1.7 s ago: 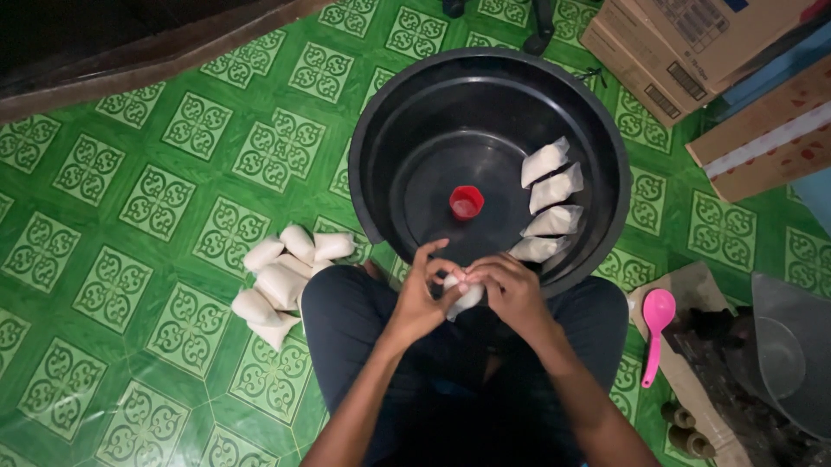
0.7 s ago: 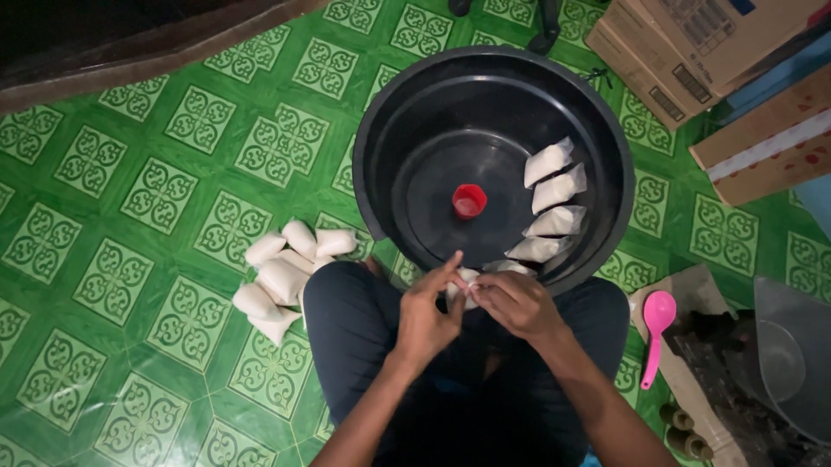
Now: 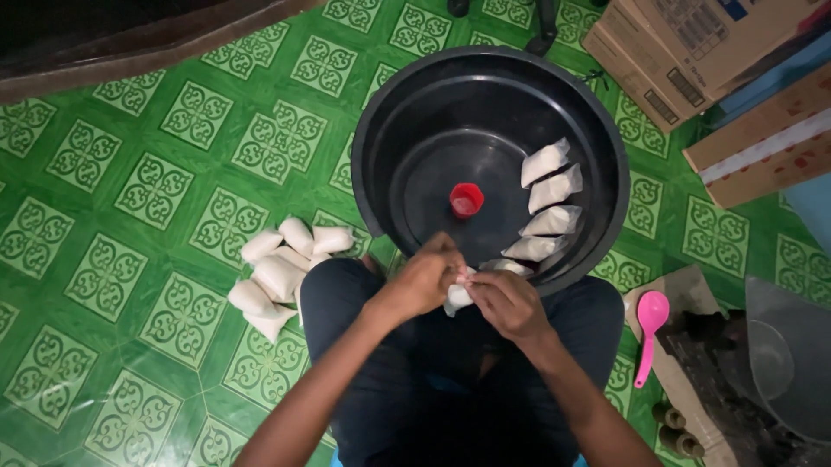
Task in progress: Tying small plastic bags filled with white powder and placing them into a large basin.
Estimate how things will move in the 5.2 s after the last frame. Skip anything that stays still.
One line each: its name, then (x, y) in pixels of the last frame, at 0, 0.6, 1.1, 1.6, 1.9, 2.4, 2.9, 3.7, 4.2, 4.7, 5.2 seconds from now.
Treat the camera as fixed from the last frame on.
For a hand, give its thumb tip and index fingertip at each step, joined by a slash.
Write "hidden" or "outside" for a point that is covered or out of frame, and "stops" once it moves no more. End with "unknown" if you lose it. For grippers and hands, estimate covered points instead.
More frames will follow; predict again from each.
small plastic bag of white powder: (457, 296) (458, 290) (458, 288) (464, 279) (449, 273) (280, 277) (261, 302) (252, 293) stops
small plastic bag of white powder: (506, 267) (506, 267) (506, 267) (506, 267) (506, 267) (506, 267) (506, 267) (506, 267) (506, 267) (499, 273) (508, 250)
left hand: (462, 278)/(460, 273) (458, 270)/(457, 267) (452, 267)/(458, 251) (472, 302)/(449, 262) (456, 294)/(436, 268) (279, 290)/(266, 296) (273, 306)/(240, 317) (354, 266)/(343, 269) (357, 259)/(347, 253) (357, 260)/(348, 256) (387, 280)/(362, 257)
right hand: (466, 284)/(473, 287) (470, 285)/(471, 282) (472, 290)/(473, 290) (485, 283)/(490, 282) (503, 282)/(505, 277) (512, 303)/(504, 293) (530, 291)/(523, 289) (514, 287)/(512, 283) (518, 295)/(520, 288) (519, 281)/(514, 276) (536, 260)/(533, 259)

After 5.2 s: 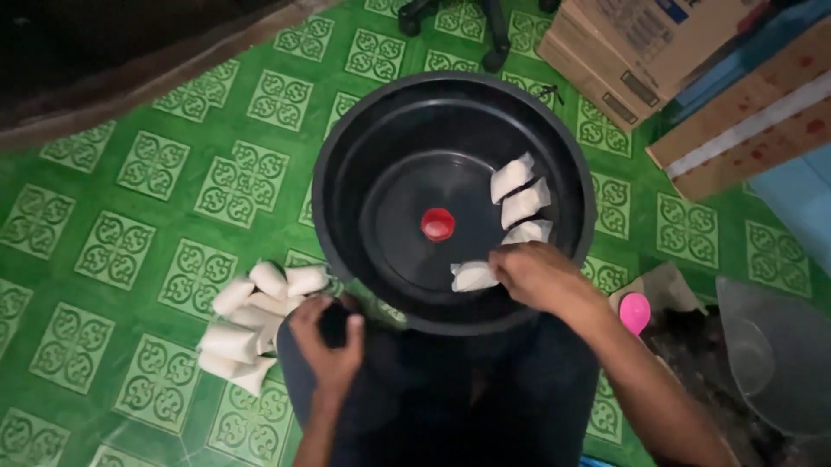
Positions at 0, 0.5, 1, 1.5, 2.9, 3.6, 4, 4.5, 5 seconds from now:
small plastic bag of white powder: (474, 275) (490, 382) (481, 403) (487, 439) (465, 399) (467, 391) (460, 392) (442, 402) (445, 392)
left hand: (359, 318)/(330, 299) (509, 381)/(491, 319) (495, 396)/(484, 370) (503, 413)/(484, 390) (485, 388)/(470, 357) (480, 460)/(485, 356) (485, 435)/(486, 381) (476, 391)/(469, 361) (475, 386)/(467, 365)
right hand: (506, 277)/(503, 277) (533, 339)/(525, 338) (506, 355)/(490, 320) (463, 357)/(505, 367) (507, 355)/(490, 332) (469, 421)/(460, 381) (470, 361)/(456, 334) (473, 367)/(465, 346) (470, 378)/(457, 324)

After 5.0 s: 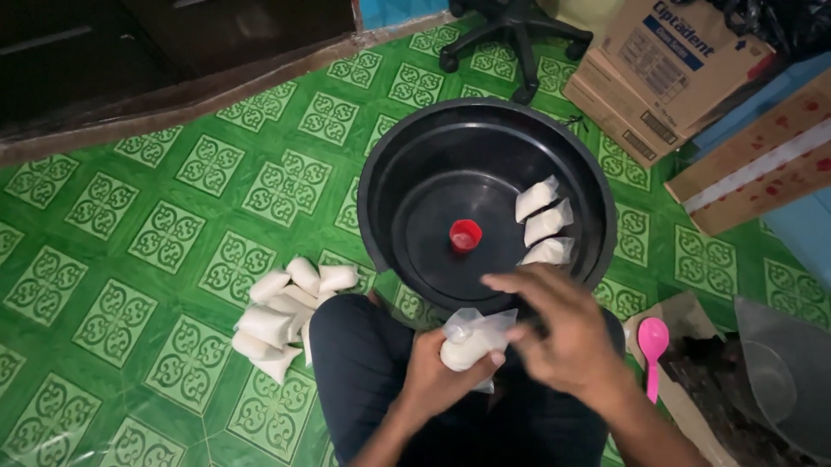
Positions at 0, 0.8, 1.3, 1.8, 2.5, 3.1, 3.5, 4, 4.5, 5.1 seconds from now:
small plastic bag of white powder: (471, 344) (473, 359) (506, 378) (477, 339) (482, 308) (470, 310) (467, 315) (478, 319) (469, 314) (473, 322)
left hand: (495, 359)/(488, 341) (502, 376)/(487, 355) (520, 404)/(503, 374) (504, 352)/(502, 321) (478, 303)/(475, 302) (453, 309)/(461, 303) (459, 318)/(464, 280) (458, 316)/(448, 299) (450, 318)/(439, 313) (455, 326)/(445, 323)
right hand: (496, 328)/(487, 286) (462, 302)/(487, 314) (499, 319)/(546, 316) (468, 324)/(501, 323) (490, 281)/(502, 299) (491, 299)/(487, 302) (484, 304)/(482, 310) (484, 302)/(488, 315) (485, 303)/(487, 312) (486, 324)/(492, 307)

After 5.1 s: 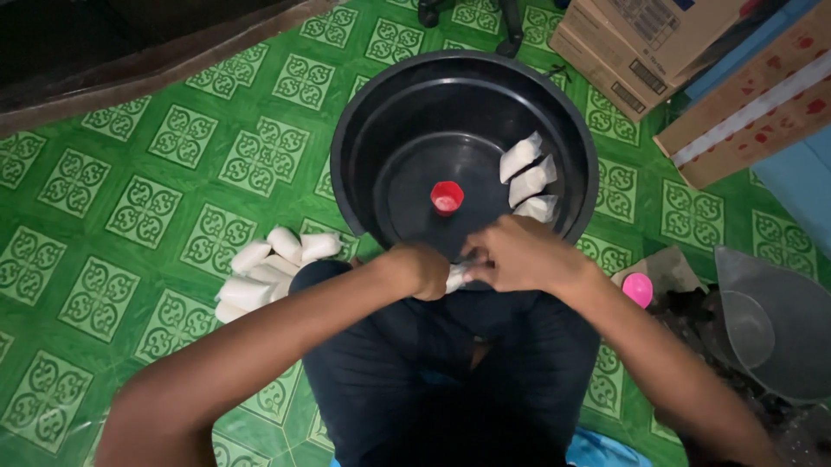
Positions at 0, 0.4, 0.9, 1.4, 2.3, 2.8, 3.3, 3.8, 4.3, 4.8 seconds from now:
small plastic bag of white powder: (456, 276) (451, 275) (450, 281) (454, 281) (456, 298) (462, 300) (454, 282) (456, 289) (467, 299) (467, 304)
left hand: (439, 283)/(429, 281) (447, 278)/(434, 281) (439, 281)/(430, 283) (444, 268)/(438, 272) (436, 288)/(434, 291) (441, 287)/(432, 295) (437, 269)/(431, 271) (446, 278)/(425, 292) (458, 283)/(456, 318) (471, 280)/(481, 315)
right hand: (467, 275)/(473, 260) (434, 290)/(455, 260) (447, 285)/(468, 277) (461, 281)/(478, 284) (470, 281)/(500, 290) (476, 286)/(506, 289) (461, 269)/(486, 278) (463, 273)/(488, 292) (470, 287)/(493, 310) (471, 289)/(486, 312)

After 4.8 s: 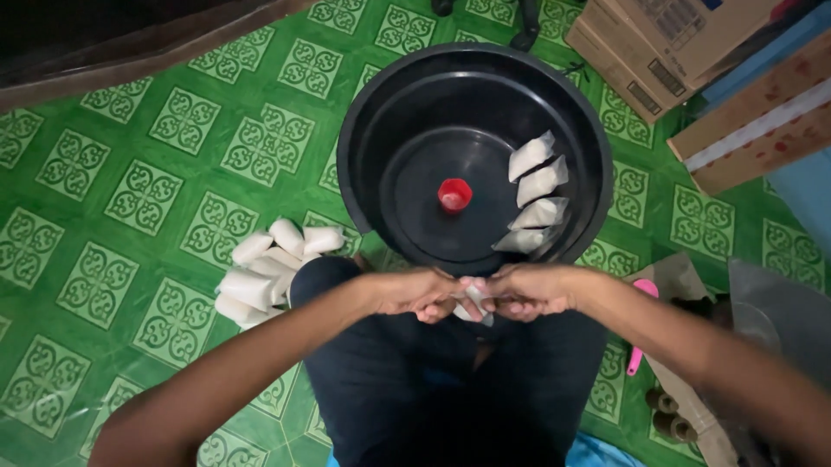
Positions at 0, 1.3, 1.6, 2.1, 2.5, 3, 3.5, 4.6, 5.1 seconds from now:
small plastic bag of white powder: (471, 304) (457, 275) (473, 249) (598, 234) (615, 371) (545, 325) (493, 292) (552, 188) (618, 310)
left hand: (477, 279)/(485, 314) (452, 278)/(439, 287) (473, 251)/(452, 245) (545, 218)/(518, 226) (573, 321)/(578, 305) (496, 297)/(495, 280) (479, 250)/(456, 271) (520, 188)/(487, 199) (555, 284)/(534, 267)
right hand: (476, 288)/(490, 311) (472, 280)/(465, 286) (476, 262)/(482, 270) (518, 265)/(524, 282) (544, 246)/(552, 264) (571, 239)/(571, 250) (533, 256)/(537, 257) (472, 209)/(480, 217) (548, 210)/(560, 216)

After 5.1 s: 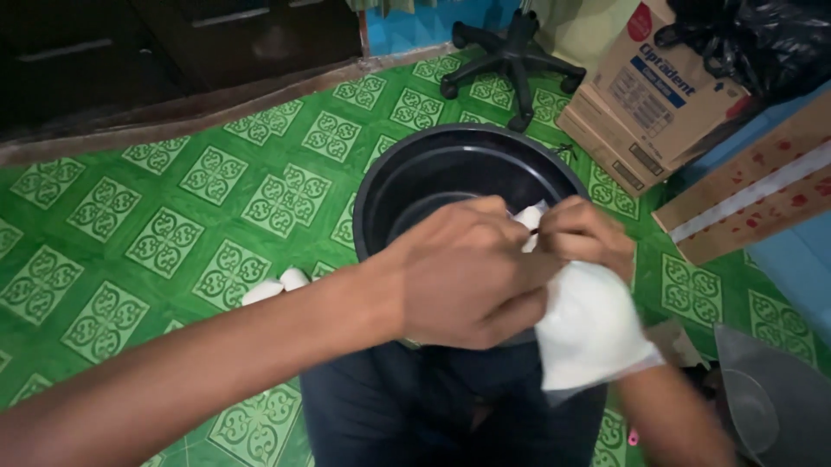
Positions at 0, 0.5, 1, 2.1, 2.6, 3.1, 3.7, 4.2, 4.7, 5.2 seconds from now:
small plastic bag of white powder: (588, 327) (493, 281) (463, 308) (460, 323) (454, 326) (456, 330) (456, 330) (453, 324) (456, 325) (458, 328)
left hand: (533, 297)/(518, 286) (475, 281)/(449, 282) (453, 300)/(442, 311) (458, 322)/(457, 315) (448, 313)/(434, 298) (459, 319)/(449, 292) (453, 321)/(444, 277) (446, 310)/(444, 296) (454, 307)/(454, 303) (457, 314)/(454, 310)
right hand: (534, 250)/(544, 255) (520, 268)/(527, 272) (479, 299)/(481, 308) (463, 316)/(459, 311) (462, 314)/(461, 306) (461, 316)/(462, 308) (456, 318)/(454, 312) (479, 309)/(470, 324) (468, 315)/(464, 308) (467, 314)/(474, 312)

